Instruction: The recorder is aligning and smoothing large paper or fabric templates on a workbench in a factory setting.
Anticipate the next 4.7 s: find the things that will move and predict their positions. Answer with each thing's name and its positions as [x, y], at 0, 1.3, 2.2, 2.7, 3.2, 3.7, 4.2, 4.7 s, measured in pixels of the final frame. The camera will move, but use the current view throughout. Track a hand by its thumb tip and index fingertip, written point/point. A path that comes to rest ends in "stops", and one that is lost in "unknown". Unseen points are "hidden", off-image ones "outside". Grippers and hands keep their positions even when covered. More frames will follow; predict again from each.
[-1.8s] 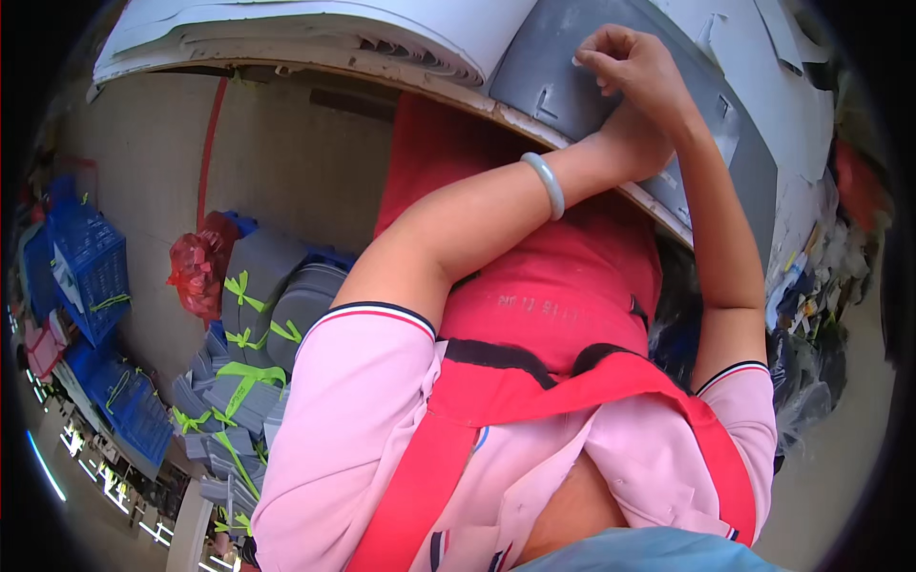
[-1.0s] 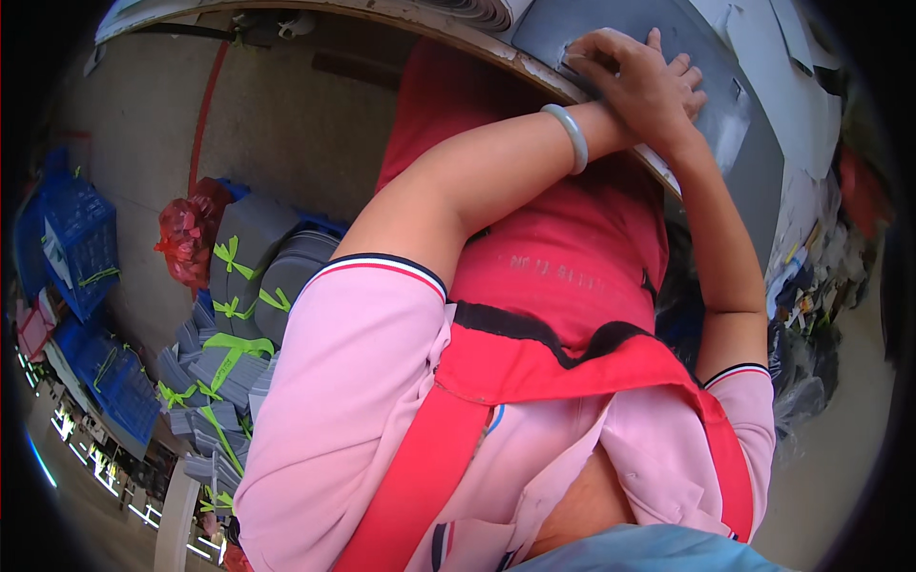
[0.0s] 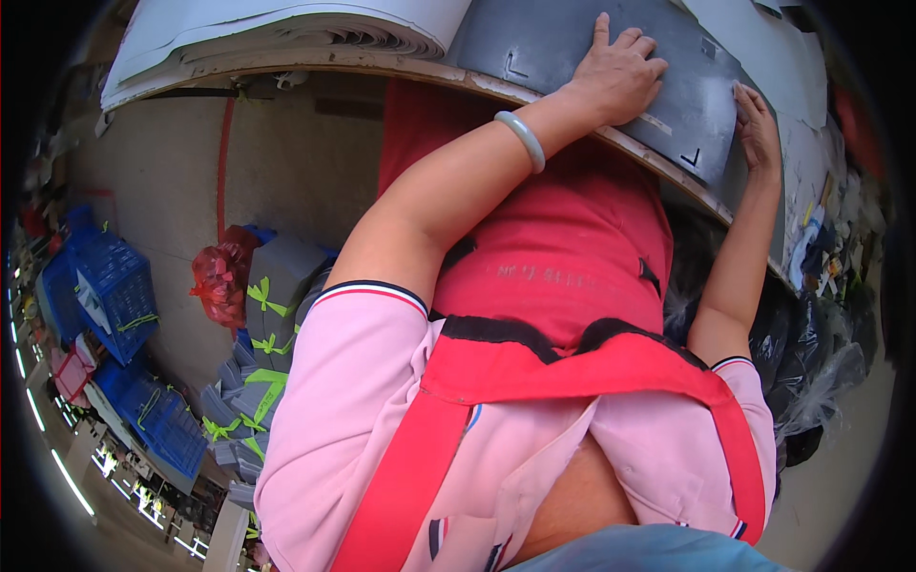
dark gray slotted template: [613, 64] [701, 85] [675, 53] [635, 59] [630, 68] [628, 73] [625, 71] [620, 68]
small white chalk: [737, 87] hidden [768, 152] [757, 102] [719, 83] hidden hidden hidden
gray fabric sheet with white backing: [733, 172] [573, 90] outside outside stops
left hand: [655, 79]/[657, 63] [738, 174]/[755, 165] unknown
right hand: [737, 85]/[730, 83] [833, 140]/[825, 117] [770, 158]/[752, 131] [758, 109]/[749, 99] [718, 89]/[715, 92] [717, 91]/[714, 93] [712, 86]/[710, 88] [711, 85]/[710, 89]

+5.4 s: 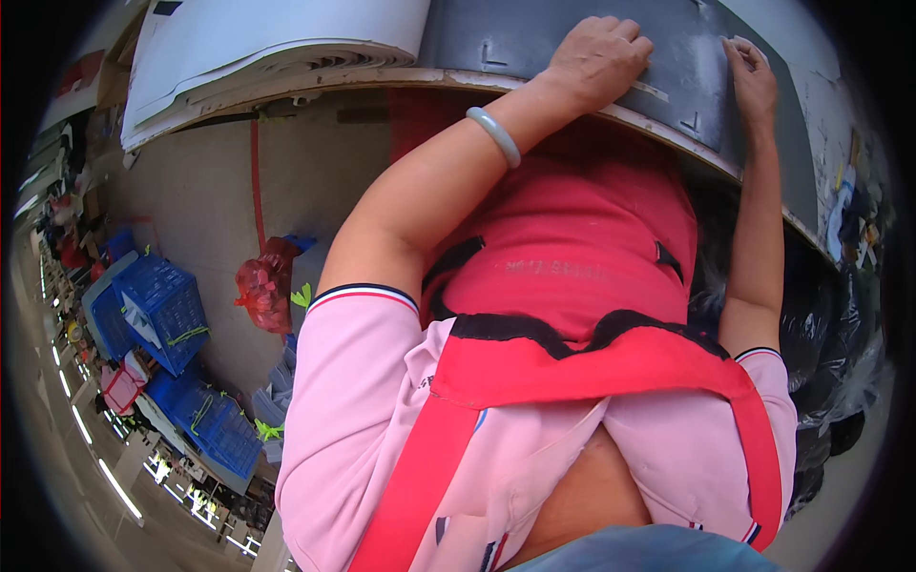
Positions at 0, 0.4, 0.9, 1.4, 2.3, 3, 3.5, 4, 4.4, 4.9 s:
small white chalk: [727, 41] [690, 109] [694, 116] [705, 82] outside outside [695, 2] outside outside outside
left hand: [641, 63]/[634, 54] [635, 53]/[636, 31] stops
right hand: [721, 39]/[722, 38] [696, 113]/[696, 106] [696, 120]/[697, 117] [702, 91]/[701, 90] outside/[691, 1] [689, 2]/[690, 6] outside/[688, 0] outside outside outside

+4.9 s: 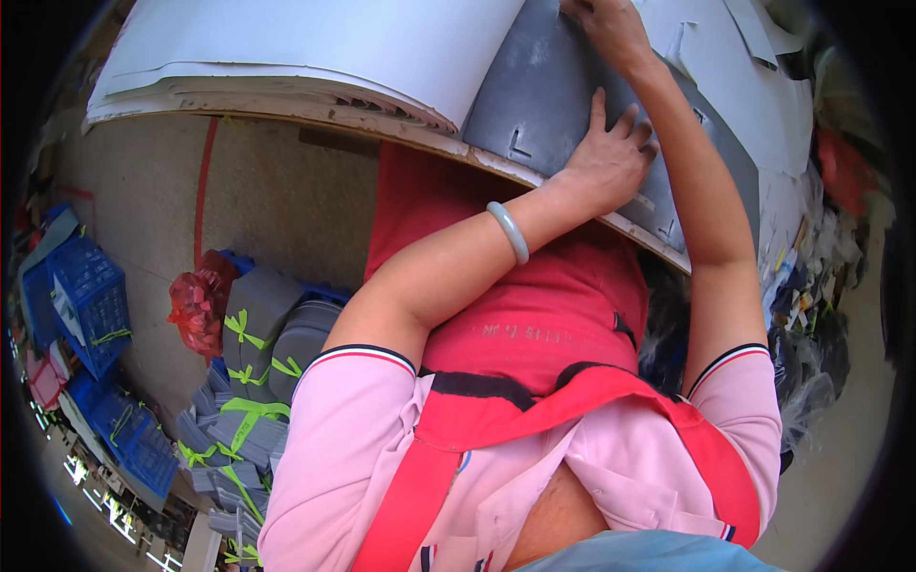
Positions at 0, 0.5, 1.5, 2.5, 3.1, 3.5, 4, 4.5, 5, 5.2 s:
dark gray slotted template: [608, 112] [608, 112] [608, 112] [608, 112] [608, 112] [614, 128] [676, 168] [679, 167] [663, 153] [662, 156]
small white chalk: [561, 10] [584, 5] [524, 134] [519, 140] [712, 165] [707, 164] [808, 217] [799, 216] hidden hidden
gray fabric sheet with white backing: [741, 179] [741, 179] [741, 179] [741, 179] [741, 179] [741, 179] [741, 179] [617, 189] [610, 180] [612, 183]
left hand: [643, 167]/[653, 143] [645, 166]/[652, 145] [649, 169]/[658, 140] [648, 164]/[656, 137] [646, 156]/[648, 140] [648, 197]/[664, 189] [622, 207]/[635, 176] [596, 195]/[602, 182] [590, 178]/[601, 172] [582, 185]/[588, 172]
right hand: [579, 5]/[575, 8] [583, 7]/[582, 12] [525, 123]/[532, 124] [532, 138]/[532, 126] [703, 157]/[707, 158] [709, 171]/[707, 165] [799, 225]/[806, 216] [797, 221]/[799, 216] [790, 209]/[792, 198] [787, 209]/[789, 197]

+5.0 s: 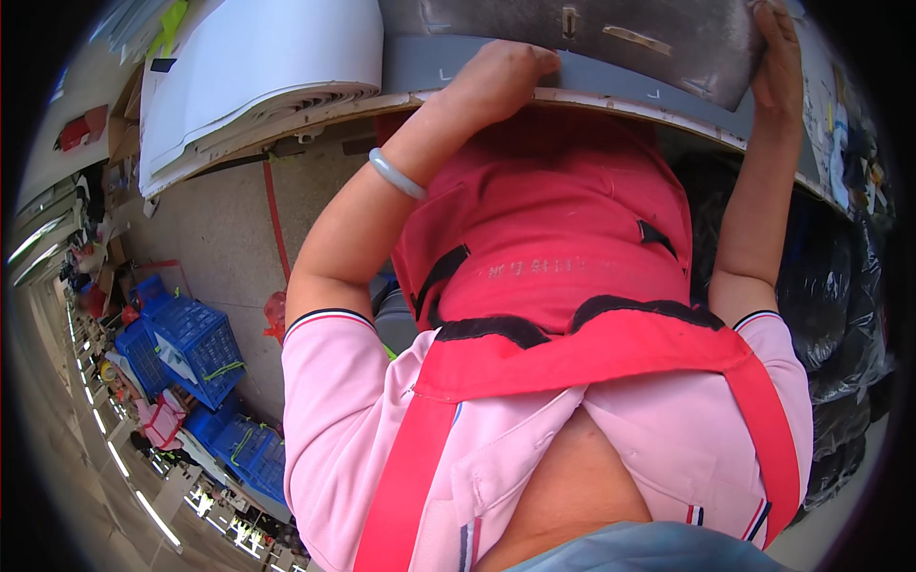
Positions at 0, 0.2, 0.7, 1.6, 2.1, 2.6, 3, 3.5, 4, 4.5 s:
dark gray slotted template: [575, 11] [577, 15] [573, 17] [614, 2] [640, 11] [566, 21] [562, 30] [556, 33] [554, 34] [559, 26]
small white chalk: hidden hidden hidden [749, 56] [762, 78] [679, 11] [676, 12] stops
gray fabric sheet with white backing: [587, 74] [589, 77] [564, 70] [449, 51] [302, 42] [275, 57] stops
left hand: [545, 75]/[557, 66] [543, 85]/[547, 73] [489, 77]/[516, 53] outside [155, 110]/[152, 123] [212, 61]/[200, 60] [488, 87]/[488, 70] [476, 84]/[471, 71] [475, 84]/[469, 69] [543, 60]/[535, 53]
right hand: [763, 10]/outside [759, 11]/outside [754, 9]/outside [740, 50]/[722, 34] [756, 66]/[729, 49] [681, 12]/[676, 11] [677, 14]/[678, 15] [673, 18]/[674, 24] stops

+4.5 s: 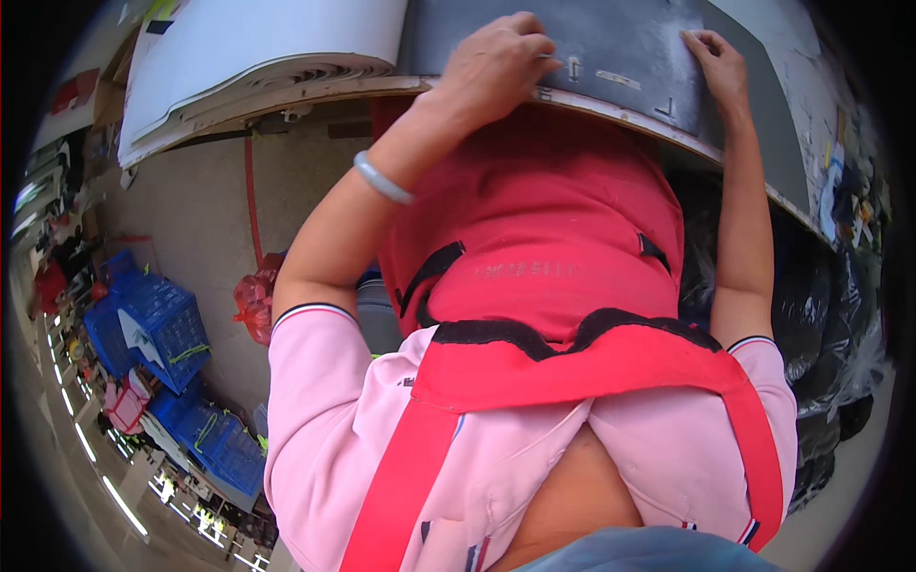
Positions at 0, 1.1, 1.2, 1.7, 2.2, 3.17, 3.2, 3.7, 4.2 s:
small white chalk: [687, 34] [666, 111] [668, 112] [674, 110] [677, 5] outside outside outside outside
right hand: [687, 35]/[690, 37] [674, 113]/[676, 108] [675, 114]/[677, 111] [676, 105]/[677, 105] [679, 7]/[682, 3] outside outside outside outside

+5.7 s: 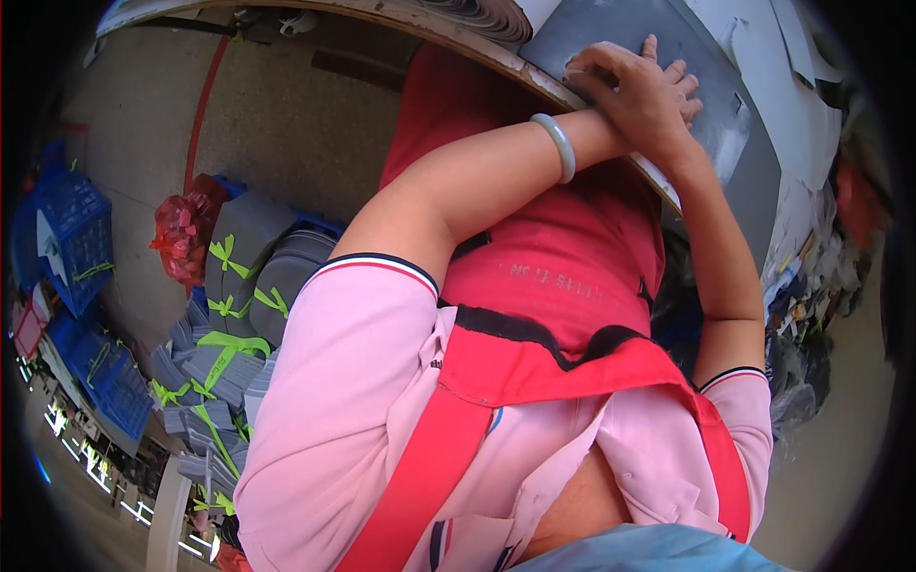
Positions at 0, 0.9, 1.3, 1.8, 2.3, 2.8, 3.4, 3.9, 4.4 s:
dark gray slotted template: [644, 74] [644, 74] [704, 125] [715, 130] [739, 147] [776, 137] [721, 85] [649, 78] [643, 90]
small white chalk: [568, 69] [742, 130] [797, 222] [824, 206] [827, 219] [832, 252] [811, 202] [737, 140] [729, 126]
gray fabric sheet with white backing: [759, 172] [759, 172] [759, 172] [670, 186] [648, 148] [580, 41] outside outside outside
left hand: [682, 125]/[691, 98] [681, 114]/[684, 96] [648, 216]/[663, 218] [634, 153]/[653, 120] [638, 129]/[653, 125] [744, 79]/[746, 73] unknown
right hand: [575, 71]/[579, 63] [745, 133]/[744, 131] [793, 214]/[797, 205] [822, 211]/[825, 207] [827, 222]/[829, 214] [828, 253]/[831, 231] [811, 203]/[802, 178] [736, 139]/[732, 135] [730, 134]/[728, 134]

